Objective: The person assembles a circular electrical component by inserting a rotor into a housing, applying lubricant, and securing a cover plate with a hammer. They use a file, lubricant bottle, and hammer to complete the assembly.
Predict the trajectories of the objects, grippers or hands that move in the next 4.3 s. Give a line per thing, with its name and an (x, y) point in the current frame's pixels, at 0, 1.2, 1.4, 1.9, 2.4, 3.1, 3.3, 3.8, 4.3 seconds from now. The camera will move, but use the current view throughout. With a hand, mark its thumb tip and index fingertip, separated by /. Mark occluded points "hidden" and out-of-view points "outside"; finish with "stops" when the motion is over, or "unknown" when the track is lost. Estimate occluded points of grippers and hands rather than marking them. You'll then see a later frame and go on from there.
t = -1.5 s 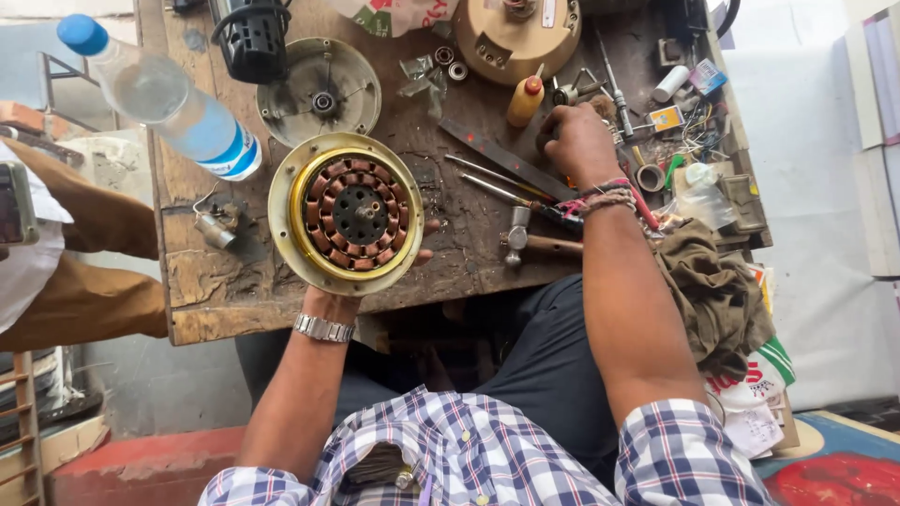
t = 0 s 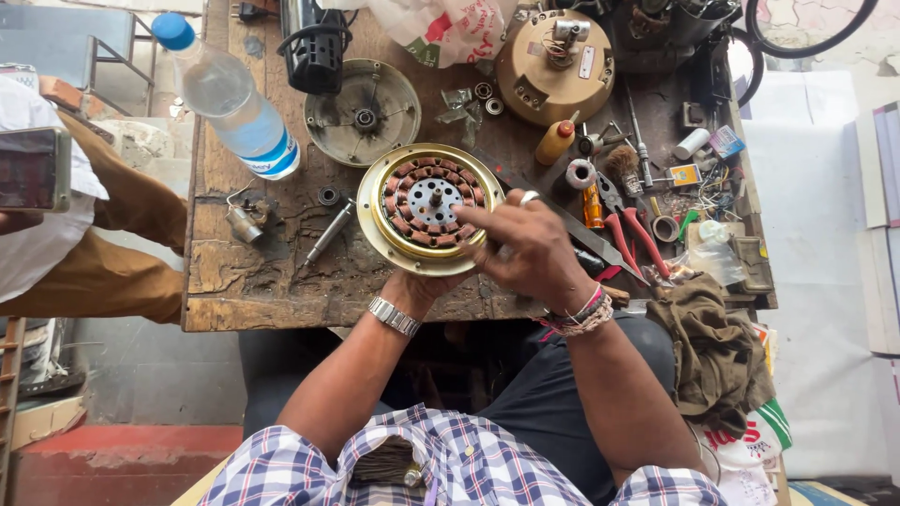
round fan motor housing with copper windings: (430, 208) (444, 231) (444, 225) (427, 230) (419, 224) (408, 254) (403, 261) stops
round cream cover plate: (363, 112) (363, 112) (363, 112) (363, 112) (363, 112) (361, 113) (377, 117) (442, 146) (482, 126)
left hand: (435, 195)/(474, 189) (418, 209)/(468, 190) (434, 209)/(471, 184) (419, 209)/(464, 231) (363, 203)/(380, 229) (353, 149)/(357, 155) (354, 148)/(354, 142) (381, 145)/(383, 136) (396, 131)/(406, 124)
right hand: (459, 248)/(459, 205) (422, 279)/(472, 180) (421, 268)/(480, 179) (491, 221)/(517, 180) (486, 233)/(502, 206) (444, 280)/(454, 249) (440, 284)/(450, 251) (432, 278)/(457, 218) (506, 185)/(532, 129)

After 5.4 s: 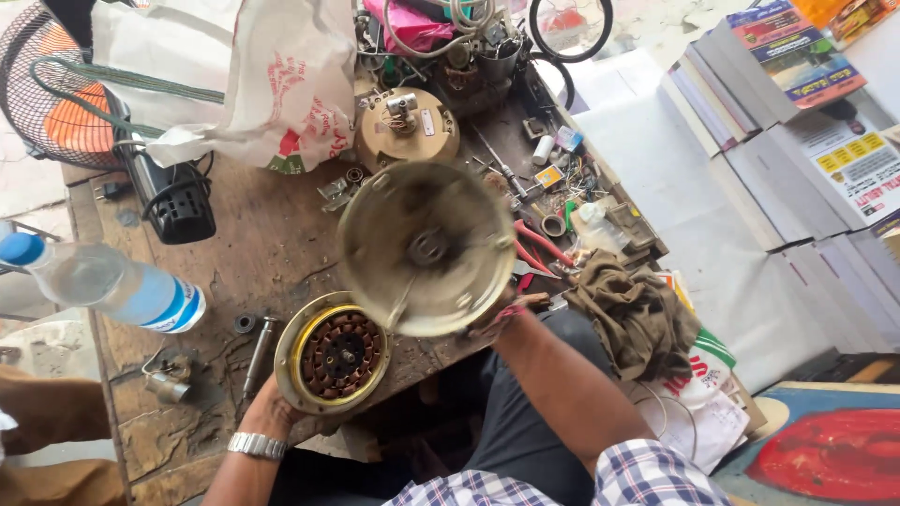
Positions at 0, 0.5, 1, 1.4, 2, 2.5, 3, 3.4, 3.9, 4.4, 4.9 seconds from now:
round fan motor housing with copper windings: (335, 353) (268, 338) (281, 347) (283, 287) (364, 281) (392, 271) (399, 269) (392, 273) (396, 279) (389, 289) (321, 314)
round cream cover plate: (426, 247) (461, 412) (553, 435) (439, 245) (379, 277) (417, 262) (432, 259) (416, 268) (420, 274) (411, 284) (371, 309)
left hand: (312, 321)/(347, 327) (306, 342)/(343, 328) (261, 332)/(301, 304) (254, 283)/(286, 242) (337, 271)/(364, 249) (353, 261)/(368, 242) (361, 250)/(386, 254) (357, 255)/(384, 241) (356, 265)/(375, 249) (349, 277)/(372, 253) (344, 300)/(386, 280)
right hand: (466, 217)/(427, 200) (446, 357)/(425, 343) (537, 378)/(511, 353) (442, 193)/(404, 191) (390, 224)/(352, 247) (419, 212)/(379, 225) (424, 223)/(385, 232) (426, 225)/(383, 236) (425, 226)/(383, 237) (413, 236)/(371, 252) (385, 248)/(394, 219)

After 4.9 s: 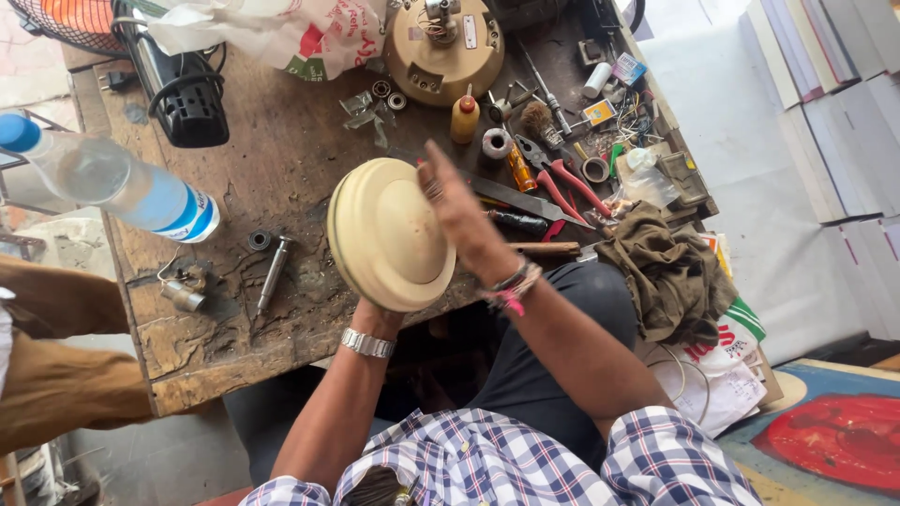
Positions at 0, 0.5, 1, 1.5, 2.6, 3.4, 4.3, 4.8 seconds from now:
round fan motor housing with copper windings: (342, 235) hidden hidden hidden hidden hidden hidden (372, 235)
round cream cover plate: (395, 235) (316, 283) (340, 254) (382, 230) (381, 241) (380, 241) (339, 252) hidden
ball-peen hammer with wooden handle: (534, 249) (500, 245) (481, 214) (466, 284) (445, 283) (436, 277) (473, 257) (498, 252)
left hand: (366, 222)/(411, 207) (287, 266)/(350, 239) (321, 227)/(388, 205) (369, 221)/(405, 198) (354, 220)/(425, 201) (362, 217)/(436, 205) (323, 242)/(365, 219) (359, 210)/(330, 180)
right hand: (417, 170)/(426, 140) (513, 249)/(514, 247) (499, 230)/(512, 202) (467, 322)/(472, 295) (469, 327)/(469, 300) (460, 316)/(462, 297) (492, 286)/(498, 257) (529, 264)/(515, 236)

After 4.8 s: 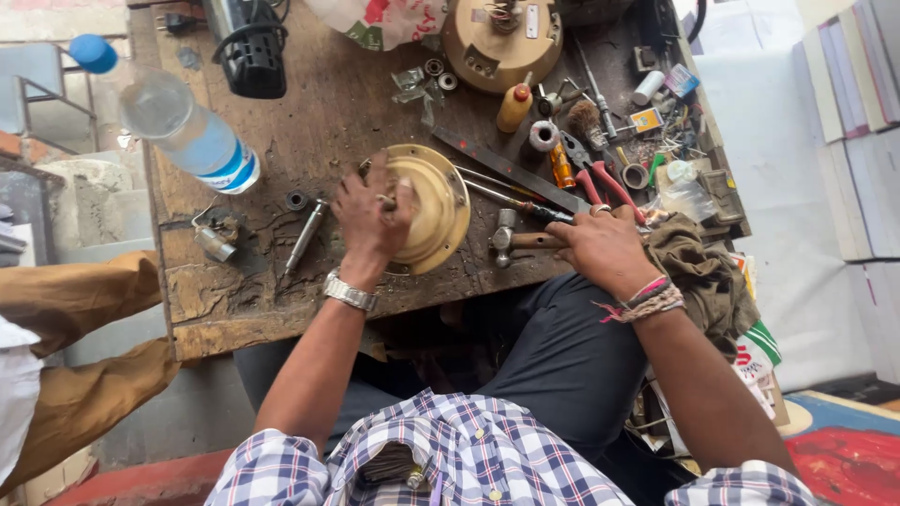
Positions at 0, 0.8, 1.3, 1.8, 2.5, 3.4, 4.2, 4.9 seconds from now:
round fan motor housing with copper windings: (412, 208) (429, 210) stops
ball-peen hammer with wooden handle: (534, 240) (548, 225) stops
left hand: (405, 181)/(379, 148) (389, 192)/(369, 159) (390, 171)/(387, 161) (390, 168)/(389, 164) (391, 166)/(391, 163) (257, 194)/(250, 189) (423, 166)/(424, 158) (443, 243)/(398, 165)
right hand: (561, 257)/(550, 228) (475, 181)/(487, 179) (467, 172)/(470, 175) (467, 174)/(469, 173) (466, 174)/(470, 172) (467, 177)/(473, 163) (458, 165)/(449, 140) (451, 161)/(448, 151)

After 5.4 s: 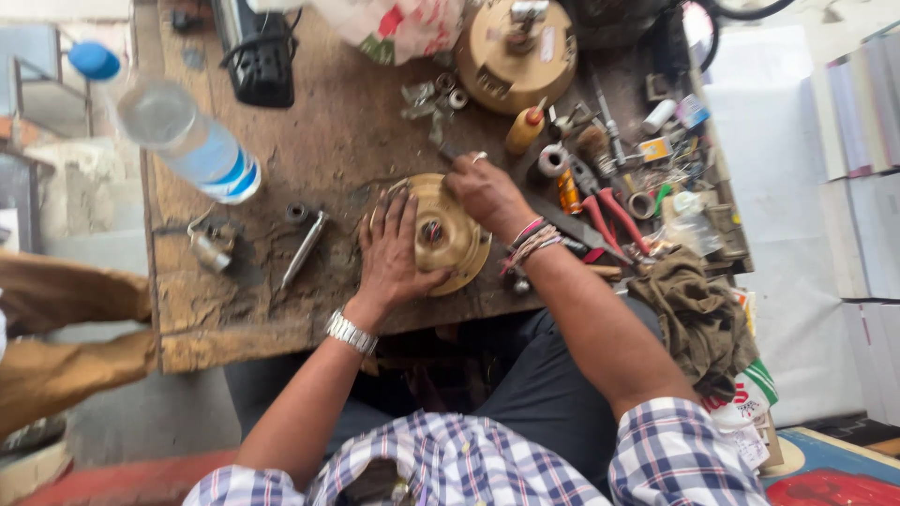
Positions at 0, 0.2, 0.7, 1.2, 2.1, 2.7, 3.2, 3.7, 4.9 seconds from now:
left hand: (451, 272)/(410, 198) (451, 268)/(412, 193) (452, 270)/(413, 195) (450, 272)/(413, 198) (450, 272)/(414, 199) (452, 273)/(414, 199) (453, 273)/(414, 198) (455, 274)/(414, 199) (372, 180)/(367, 176)
right hand: (459, 188)/(454, 189) (448, 184)/(455, 179) (442, 186)/(455, 180) (453, 187)/(444, 185) (444, 188)/(450, 177) (444, 188)/(452, 174) (443, 184)/(454, 173) (445, 187)/(454, 175) (477, 162)/(463, 167)

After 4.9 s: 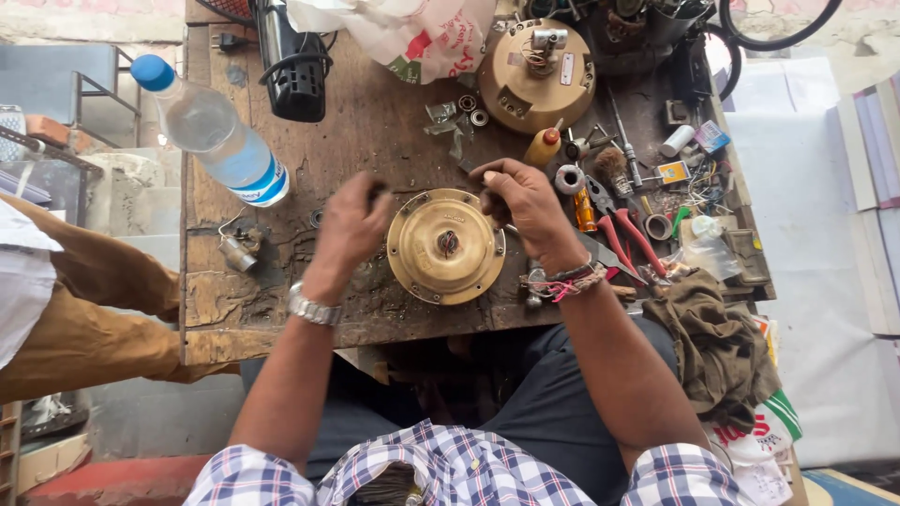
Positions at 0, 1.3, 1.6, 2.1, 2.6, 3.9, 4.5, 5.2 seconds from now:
small metal capacitor with wires: (236, 253) (236, 253) (249, 267) (267, 286) (273, 297) stops
left hand: (388, 188)/(385, 185) (378, 155)/(376, 135) (269, 219)/(251, 211) (268, 298)/(241, 246) (257, 230)/(244, 212) (276, 231)/(263, 224) (455, 201)/(460, 187) (382, 237)/(381, 242)
right hand: (490, 174)/(477, 179) (513, 142)/(497, 155) (482, 185)/(477, 191) (466, 209)/(462, 208) (460, 215)/(461, 205) (445, 230)/(449, 214) (470, 193)/(461, 186) (480, 201)/(475, 193)

